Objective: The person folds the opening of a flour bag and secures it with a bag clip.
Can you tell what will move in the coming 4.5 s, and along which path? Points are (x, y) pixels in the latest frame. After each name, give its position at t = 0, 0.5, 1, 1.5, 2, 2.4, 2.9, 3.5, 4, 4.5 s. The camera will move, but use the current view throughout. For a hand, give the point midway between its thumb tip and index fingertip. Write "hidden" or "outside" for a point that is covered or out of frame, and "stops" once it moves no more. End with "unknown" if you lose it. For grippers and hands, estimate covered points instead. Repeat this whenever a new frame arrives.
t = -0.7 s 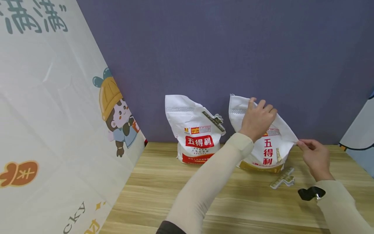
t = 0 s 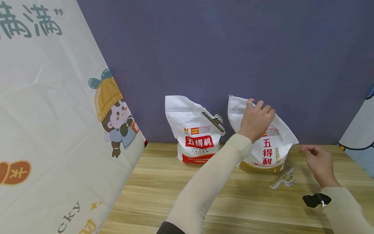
white and beige bag clip: (282, 179) (282, 179) (282, 179) (282, 178) (281, 179) (284, 177) (288, 180) (295, 172) (300, 163) (303, 151)
right hand: (306, 150) (305, 160) (298, 172) (294, 180) (294, 181) (296, 179) (297, 177) (306, 170) (312, 163) (316, 153)

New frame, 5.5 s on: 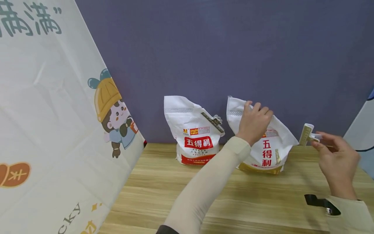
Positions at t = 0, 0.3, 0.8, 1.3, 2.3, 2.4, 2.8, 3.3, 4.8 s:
white and beige bag clip: (307, 135) (303, 134) (297, 133) (295, 131) (291, 129) (289, 128) (288, 129) (286, 130) (284, 131)
right hand: (322, 137) (320, 134) (317, 133) (314, 127) (304, 125) (303, 125) (302, 126) (301, 127) (298, 129)

